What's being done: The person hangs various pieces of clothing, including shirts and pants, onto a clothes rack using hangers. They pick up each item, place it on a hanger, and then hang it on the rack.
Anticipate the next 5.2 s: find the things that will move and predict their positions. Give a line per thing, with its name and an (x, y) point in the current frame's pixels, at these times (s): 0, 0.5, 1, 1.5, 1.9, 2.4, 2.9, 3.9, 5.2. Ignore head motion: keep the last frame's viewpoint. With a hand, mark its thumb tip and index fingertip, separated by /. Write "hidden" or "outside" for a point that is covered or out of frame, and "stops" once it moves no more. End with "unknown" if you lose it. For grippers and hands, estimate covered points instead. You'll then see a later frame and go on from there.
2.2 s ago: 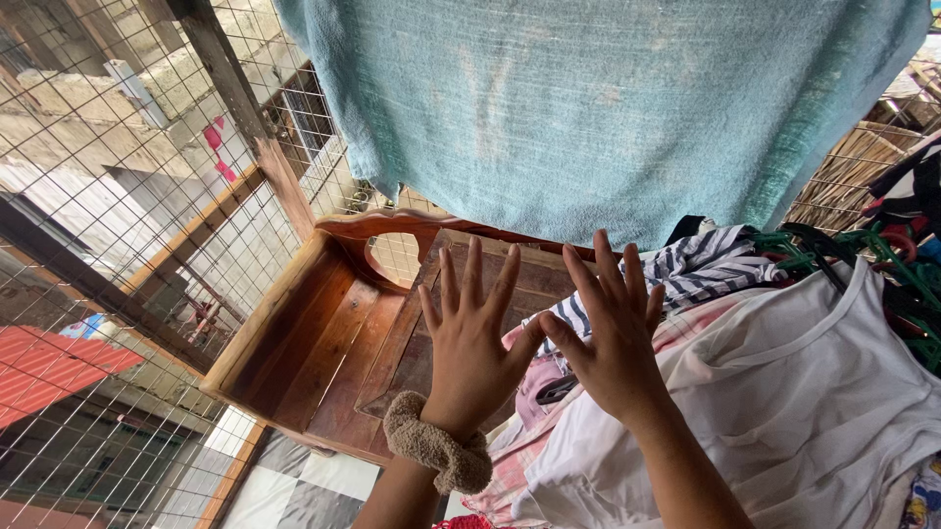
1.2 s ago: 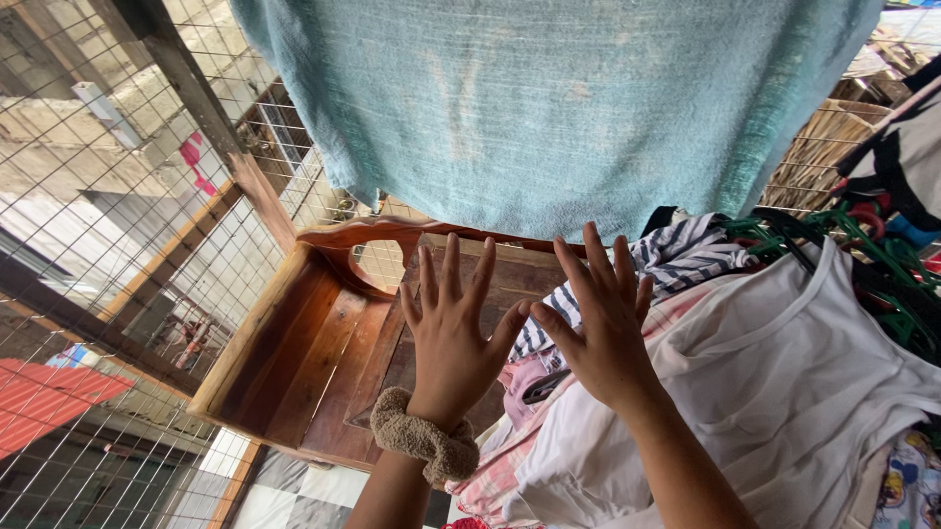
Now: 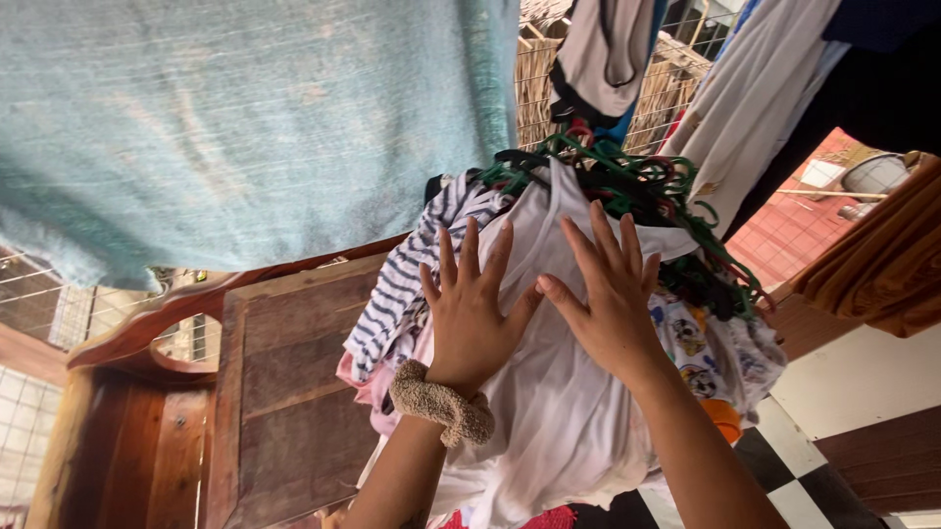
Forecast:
white tank top on black hanger: (541, 345) (541, 345) (541, 345) (649, 249) (555, 277) (226, 413) outside outside outside
left hand: (541, 287)/(507, 225) (628, 276)/(589, 219) (638, 275)/(600, 222) (635, 271)/(594, 216) (551, 278)/(469, 227) (309, 381)/(154, 373) outside outside outside
right hand: (541, 282)/(564, 221) (643, 264)/(662, 217) (687, 259)/(695, 228) (696, 228)/(706, 188) (583, 198)/(575, 147) (225, 360)/(169, 306) outside outside unknown

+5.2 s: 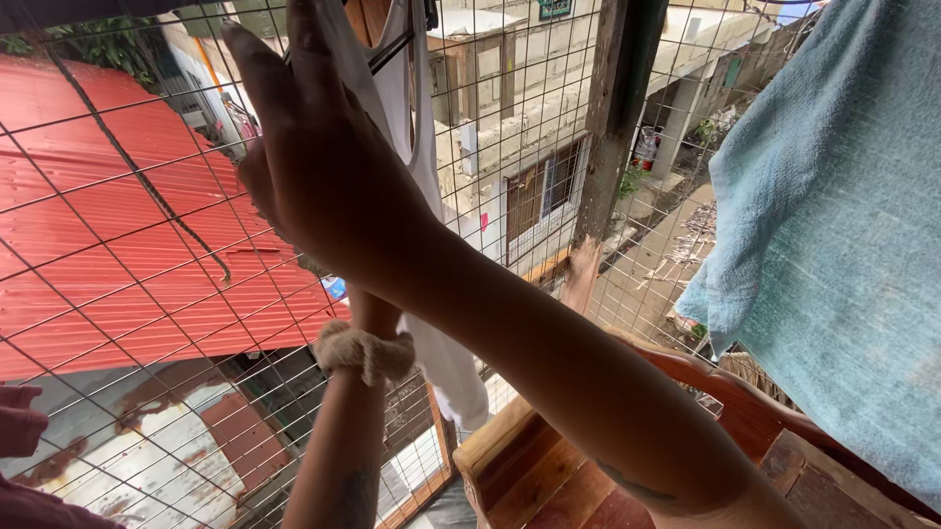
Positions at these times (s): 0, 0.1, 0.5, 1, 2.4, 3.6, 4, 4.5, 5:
white tank top on black hanger: (412, 169) (415, 164) (385, 330) (358, 205) hidden hidden hidden hidden hidden
left hand: (405, 223)/(395, 219) (381, 195)/(373, 194) (292, 81)/(304, 107) (228, 58)/(241, 99) unknown
right hand: (249, 139)/(239, 26) (217, 149)/(239, 18) (234, 245)/(293, 65) (386, 256)/(430, 129) unknown

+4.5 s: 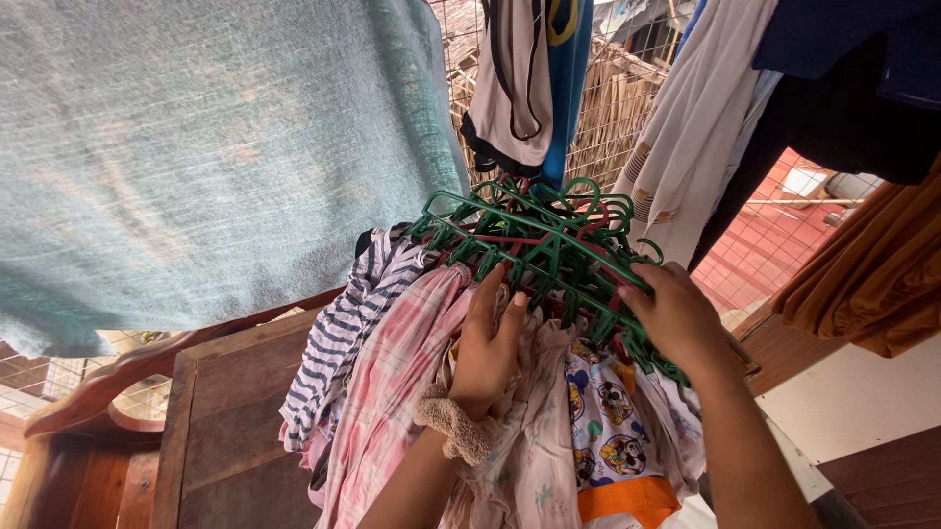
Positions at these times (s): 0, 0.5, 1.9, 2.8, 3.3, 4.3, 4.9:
green clip hanger with striped, plaid and cartoon clothes: (529, 345) (534, 349) outside hidden hidden outside outside
left hand: (520, 299)/(501, 266) (530, 305)/(496, 267) outside unknown
right hand: (621, 289)/(637, 267) (672, 284)/(633, 254) outside unknown

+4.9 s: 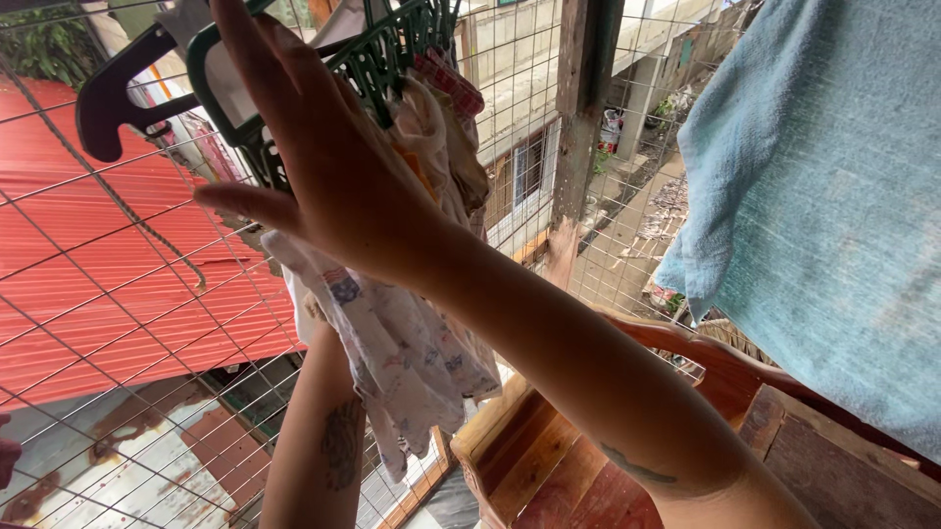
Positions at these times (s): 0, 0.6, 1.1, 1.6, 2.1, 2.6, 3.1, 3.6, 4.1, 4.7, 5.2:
green clip hanger with striped, plaid and cartoon clothes: (412, 206) (352, 229) stops
pink clip hanger with small garments: outside outside outside outside outside outside outside hidden outside (682, 391) (561, 297)
left hand: (339, 220)/(338, 205) (567, 383)/(571, 351) outside outside unknown
right hand: (204, 202)/outside (614, 356)/(654, 290) outside unknown

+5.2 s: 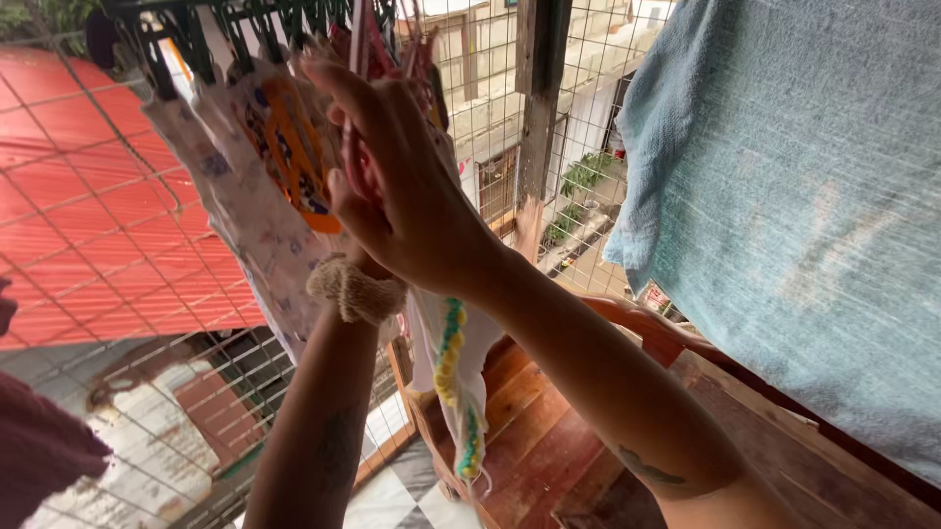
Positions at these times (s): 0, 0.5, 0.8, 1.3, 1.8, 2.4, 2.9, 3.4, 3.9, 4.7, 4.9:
pink clip hanger with small garments: (426, 220) (392, 162) (390, 172) (320, 169) stops
left hand: (399, 148)/(414, 130) (293, 75)/(328, 63) (302, 82)/(337, 54) (203, 122)/(213, 60) (679, 310)/(679, 223) outside outside outside unknown
right hand: (341, 162)/(325, 75) (263, 72)/outside (254, 98)/outside (293, 193)/(346, 75) (728, 343)/(889, 296) unknown

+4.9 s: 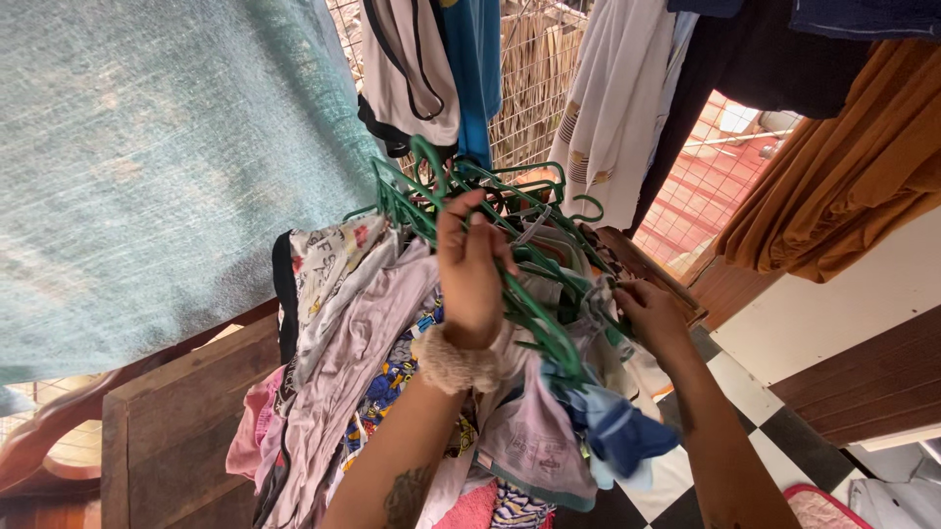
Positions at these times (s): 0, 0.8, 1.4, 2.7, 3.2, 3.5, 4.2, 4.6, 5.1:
green clip hanger with pastel and blue underwear: (478, 345) (295, 435) outside hidden hidden hidden hidden hidden hidden
left hand: (483, 212)/(485, 187) (107, 311)/(66, 272) outside unknown
right hand: (618, 291)/(617, 292) outside/(259, 469) outside unknown

